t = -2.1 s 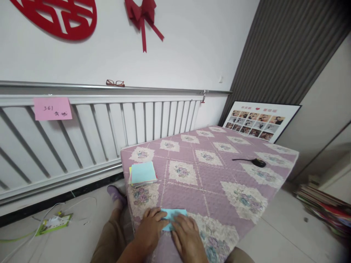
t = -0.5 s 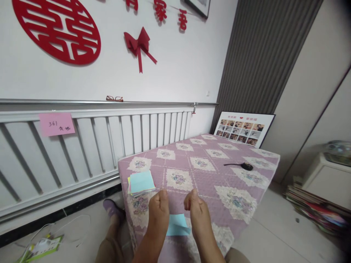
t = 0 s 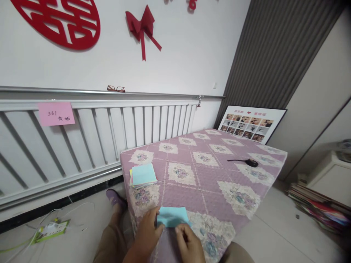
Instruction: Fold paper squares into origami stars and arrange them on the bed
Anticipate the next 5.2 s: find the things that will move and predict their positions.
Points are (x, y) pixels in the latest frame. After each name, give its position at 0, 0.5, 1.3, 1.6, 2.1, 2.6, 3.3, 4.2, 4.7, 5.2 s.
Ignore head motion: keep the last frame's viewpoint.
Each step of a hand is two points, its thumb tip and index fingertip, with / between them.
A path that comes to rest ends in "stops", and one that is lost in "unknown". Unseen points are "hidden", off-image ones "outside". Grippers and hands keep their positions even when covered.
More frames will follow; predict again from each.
light blue folded paper: (173, 217) (171, 219) (167, 217) (166, 218) (165, 218) (165, 219) (167, 217) (164, 223) stops
left hand: (160, 225)/(160, 208) (157, 222)/(153, 204) (156, 239)/(162, 228) (152, 233)/(158, 233) (149, 226)/(149, 232) (149, 225)/(147, 231) (158, 231)/(163, 228) (157, 224)/(160, 220) (162, 232)/(164, 220) (157, 233)/(160, 214)
right hand: (177, 227)/(176, 234) (169, 238)/(160, 228) (166, 234)/(161, 235) (166, 236)/(162, 233) (166, 227)/(168, 233) (166, 225)/(169, 230) (168, 224)/(168, 226) (175, 221)/(172, 215) (172, 233)/(171, 220) (175, 231)/(167, 222)

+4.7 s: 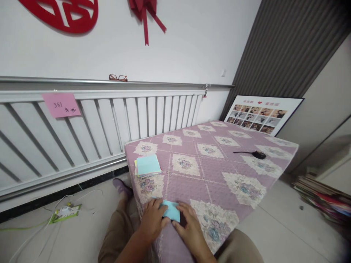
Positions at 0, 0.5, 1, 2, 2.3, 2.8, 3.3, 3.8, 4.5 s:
light blue folded paper: (171, 211) (170, 211) (174, 214) (167, 223) (168, 220) (175, 219) (179, 213) (176, 219) (170, 219)
left hand: (167, 218)/(169, 207) (163, 219)/(165, 202) (165, 209)/(168, 213) (166, 208)/(166, 213) (164, 205)/(165, 211) (173, 209)/(174, 213) (171, 213)/(176, 214) (172, 226)/(174, 229) (173, 241)/(178, 232)
right hand: (177, 219)/(176, 207) (180, 217)/(173, 210) (179, 215)/(177, 211) (180, 227)/(174, 223) (183, 216)/(180, 211) (177, 217)/(179, 223) (184, 215)/(182, 217) (188, 217)/(182, 213) (176, 225)/(171, 224)

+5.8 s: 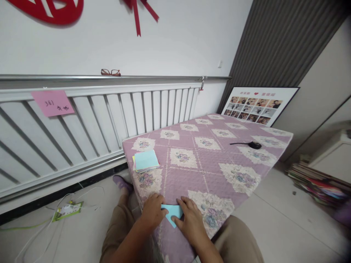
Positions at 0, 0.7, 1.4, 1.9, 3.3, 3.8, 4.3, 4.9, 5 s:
left hand: (165, 210)/(165, 206) (164, 205)/(165, 195) (169, 206)/(170, 209) (168, 209)/(169, 211) (169, 210)/(169, 216) (170, 217)/(169, 222) (171, 218)/(169, 222) (170, 213)/(168, 222) (170, 213)/(168, 222)
right hand: (177, 217)/(177, 200) (175, 210)/(176, 211) (178, 205)/(178, 207) (179, 213)/(180, 209) (174, 204)/(180, 214) (175, 204)/(180, 211) stops

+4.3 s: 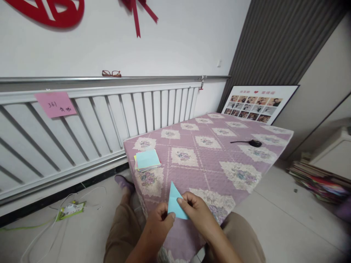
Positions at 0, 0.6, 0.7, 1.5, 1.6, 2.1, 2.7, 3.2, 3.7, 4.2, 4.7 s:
light blue folded paper: (176, 204) (176, 205) (176, 205) (175, 204) (173, 203) (173, 202) (173, 203) (170, 208) (169, 208) (172, 209) (170, 216)
left hand: (174, 214)/(172, 218) (173, 209)/(171, 218) (173, 209)/(171, 218) (172, 208)/(170, 219) (171, 207)/(169, 217) (169, 204)/(167, 216) (170, 203)/(170, 211) (164, 199)/(166, 202) unknown
right hand: (178, 198)/(185, 207) (177, 198)/(185, 208) (176, 198)/(184, 208) (176, 199)/(182, 206) (176, 202)/(181, 207) (176, 203)/(183, 210) (177, 206)/(182, 211) (175, 205)/(180, 213) (175, 206)/(179, 214) (178, 207)/(180, 214) (176, 214)/(175, 216)

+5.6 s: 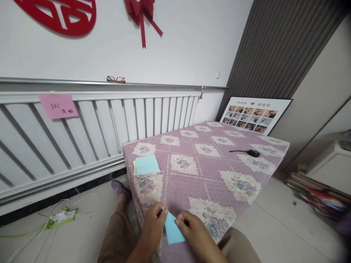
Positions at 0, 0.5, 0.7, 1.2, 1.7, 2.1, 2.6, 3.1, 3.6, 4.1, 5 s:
light blue folded paper: (173, 229) (171, 221) (172, 222) (174, 221) (172, 221) (175, 221) (172, 220) (171, 219) (173, 221) (175, 222) (169, 226)
left hand: (168, 209)/(168, 214) (163, 210)/(168, 205) (166, 218)/(173, 216) (168, 229)/(174, 214) (166, 232)/(173, 213) (168, 232)/(170, 209) (169, 232)/(168, 207) (164, 222)/(160, 206) (168, 218)/(168, 218) (171, 223)/(171, 226) (169, 228)/(168, 228)
right hand: (177, 220)/(180, 227) (177, 213)/(176, 216) (177, 214)/(175, 217) (181, 216)/(180, 218) (178, 235)/(173, 225) (186, 227)/(185, 227) (176, 220)/(175, 211) (177, 220)/(176, 210) (175, 220)/(174, 210) (180, 222)/(180, 230) (177, 238)/(174, 231)

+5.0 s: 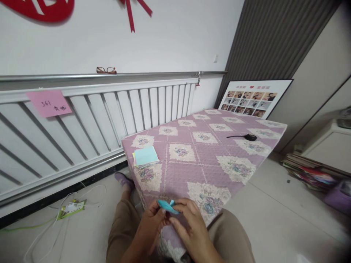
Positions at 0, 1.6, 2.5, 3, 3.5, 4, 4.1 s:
light blue folded paper: (168, 207) (169, 207) (173, 216) (174, 212) stops
left hand: (167, 208)/(167, 208) (171, 211)/(173, 207) (167, 208)/(169, 205) (165, 209)/(169, 205) (166, 208)/(169, 206) (170, 218)/(175, 212) (170, 222)/(176, 213)
right hand: (175, 216)/(172, 210) (179, 213)/(177, 218) (181, 212)/(179, 214) (185, 210)/(178, 206) (186, 212)/(179, 209) stops

